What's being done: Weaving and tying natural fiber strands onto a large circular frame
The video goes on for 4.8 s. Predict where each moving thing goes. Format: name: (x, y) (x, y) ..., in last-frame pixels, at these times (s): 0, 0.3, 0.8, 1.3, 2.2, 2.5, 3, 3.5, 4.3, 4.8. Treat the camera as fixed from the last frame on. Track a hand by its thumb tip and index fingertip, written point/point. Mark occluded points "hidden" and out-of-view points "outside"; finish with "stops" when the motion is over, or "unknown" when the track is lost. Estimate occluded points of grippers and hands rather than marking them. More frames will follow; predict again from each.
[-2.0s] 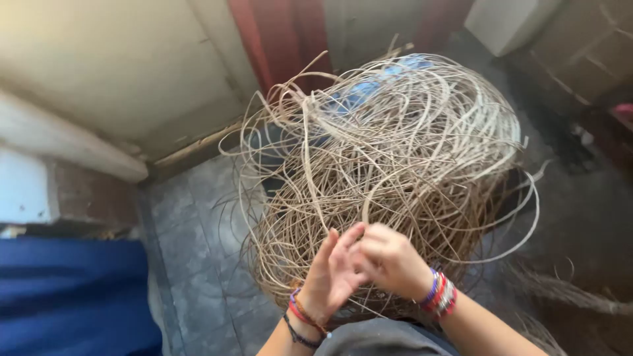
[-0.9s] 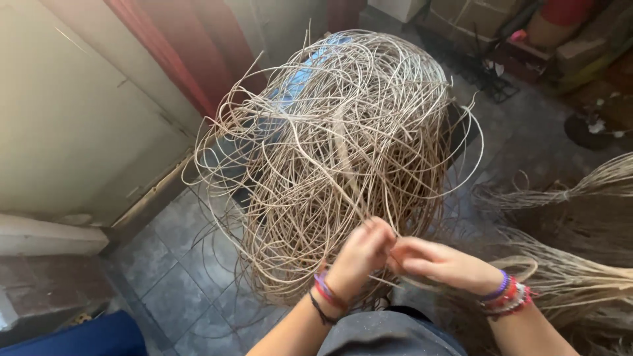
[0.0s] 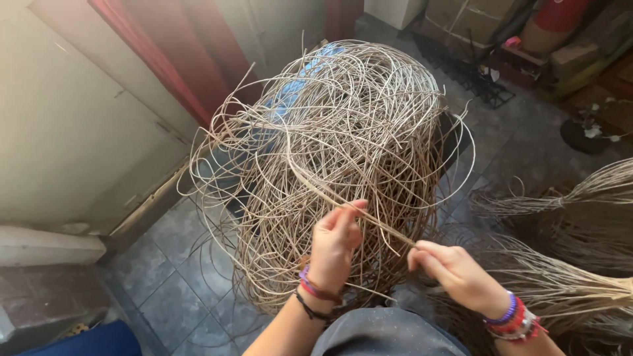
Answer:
long tan fiber strand: (396, 234) (406, 243) (425, 262) (425, 295) (416, 313) (408, 309) (402, 296) (409, 278) (403, 286) (412, 355)
left hand: (352, 210)/(365, 205) (393, 240)/(401, 241) (356, 221)/(371, 232) (404, 275)/(415, 293) (397, 292)/(413, 309) (356, 266)/(384, 254) (341, 261)/(368, 254) (410, 292)/(392, 289) (364, 302)/(369, 298) outside
right hand: (417, 253)/(414, 273) (417, 251)/(405, 267) (452, 275)/(437, 292) (443, 301)/(420, 298) (429, 323)/(410, 317) (434, 322)/(412, 321) (431, 307)/(415, 316) (414, 289)/(412, 286) (433, 298)/(429, 299) outside

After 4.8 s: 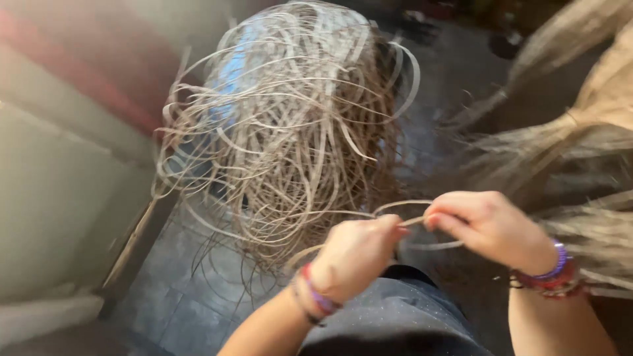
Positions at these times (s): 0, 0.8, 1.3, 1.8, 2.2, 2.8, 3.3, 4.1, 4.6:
long tan fiber strand: (413, 220) (623, 319) outside outside outside outside outside outside outside
left hand: (408, 235)/(387, 241) (543, 302)/(527, 302) outside outside outside outside outside outside outside
right hand: (432, 221)/(428, 226) outside outside outside outside outside outside outside outside

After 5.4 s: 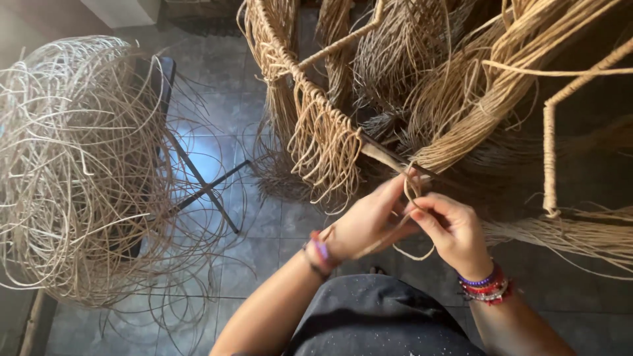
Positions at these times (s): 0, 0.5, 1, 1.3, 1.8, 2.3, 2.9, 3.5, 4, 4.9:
long tan fiber strand: (409, 190) (414, 197) (405, 197) (392, 194) (389, 187) (379, 184) (383, 170) (378, 179) (381, 173) (382, 173)
left hand: (421, 227)/(419, 159) (425, 214)/(431, 199) (409, 215)/(404, 204) (355, 232)/(349, 239) (398, 212)/(392, 215) (356, 233)/(347, 234) (361, 190)/(375, 163) (352, 135)/(358, 163) (318, 89)/(331, 129) (319, 93)/(331, 131)
right hand: (411, 209)/(409, 207) (420, 215)/(421, 205) (416, 216)/(410, 188) (404, 210)/(399, 196) (404, 203)/(395, 189) (397, 196)/(387, 184) (387, 202)/(380, 190) (394, 205)/(393, 195) (396, 205)/(393, 191) (393, 213)/(388, 202)

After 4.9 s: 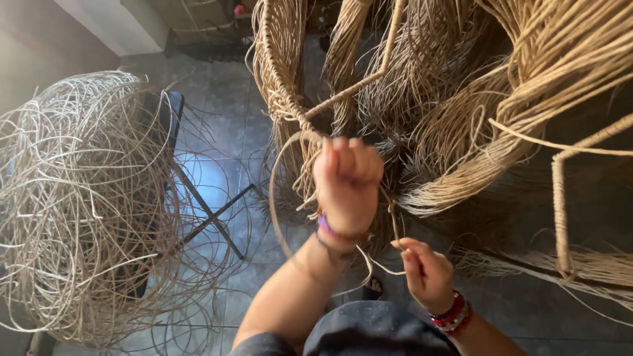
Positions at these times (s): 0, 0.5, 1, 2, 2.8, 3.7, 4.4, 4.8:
long tan fiber strand: (393, 220) (380, 227) (376, 223) hidden hidden hidden hidden hidden
long tan fiber strand: hidden hidden hidden hidden hidden (18, 216) (127, 211) (133, 208)
left hand: (330, 149)/(342, 184) (330, 223)/(334, 258) (335, 236)/(334, 257) (77, 277)/(91, 270) (32, 212)/(28, 200) (43, 194)/(78, 178) (168, 252)/(171, 253) (159, 242)/(153, 240)
right hand: (404, 254)/(398, 242) (380, 268)/(382, 255) (407, 221)/(413, 215) (140, 292)/(114, 280) (102, 190)/(84, 179) (39, 210)/(31, 216) (119, 216)/(117, 225) (146, 219)/(144, 215)

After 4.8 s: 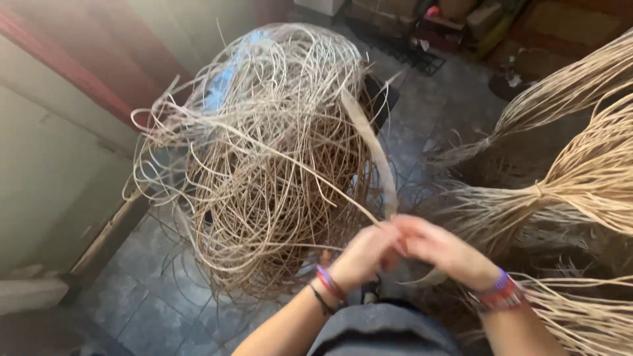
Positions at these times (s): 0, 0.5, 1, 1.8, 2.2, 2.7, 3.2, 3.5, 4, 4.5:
long tan fiber strand: (381, 220) (380, 228) (376, 209) (396, 217) (389, 225) (401, 236) (396, 265) (401, 302) (456, 347) outside
left hand: (392, 269)/(391, 266) (358, 206)/(368, 220) (357, 217)/(359, 215) (359, 202)/(366, 206) (331, 185)/(346, 187) (337, 202)/(358, 205) (377, 244)/(397, 247) (396, 290)/(417, 281) (444, 334)/(437, 347) outside
right hand: (406, 248)/(391, 234) (404, 246)/(403, 249) (394, 218)/(397, 236) (417, 234)/(400, 242) (423, 249)/(414, 265) (423, 246)/(408, 254) (413, 283)/(398, 287) (409, 310)/(395, 323) outside outside

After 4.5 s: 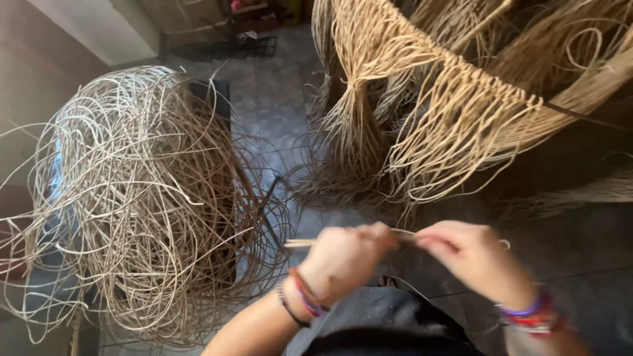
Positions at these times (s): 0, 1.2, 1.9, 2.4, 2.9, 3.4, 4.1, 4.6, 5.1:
long tan fiber strand: (405, 237) (574, 217) (547, 210) (553, 207) (525, 190) (539, 185) (530, 183) (602, 172) (558, 130)
left hand: (385, 244)/(378, 242) (561, 220)/(546, 222) (490, 237)/(486, 238) (536, 221)/(528, 219) (471, 187)/(470, 186) (489, 179)/(481, 182) (493, 181)/(487, 182) (588, 193)/(576, 180) (556, 149)/(558, 126)
right hand: (428, 244)/(419, 241) (581, 208)/(578, 216) (607, 201)/(601, 214) (579, 205)/(575, 218) (588, 199)/(568, 205) (601, 187)/(581, 195) (572, 196)/(578, 201) outside (589, 149)/(596, 121)

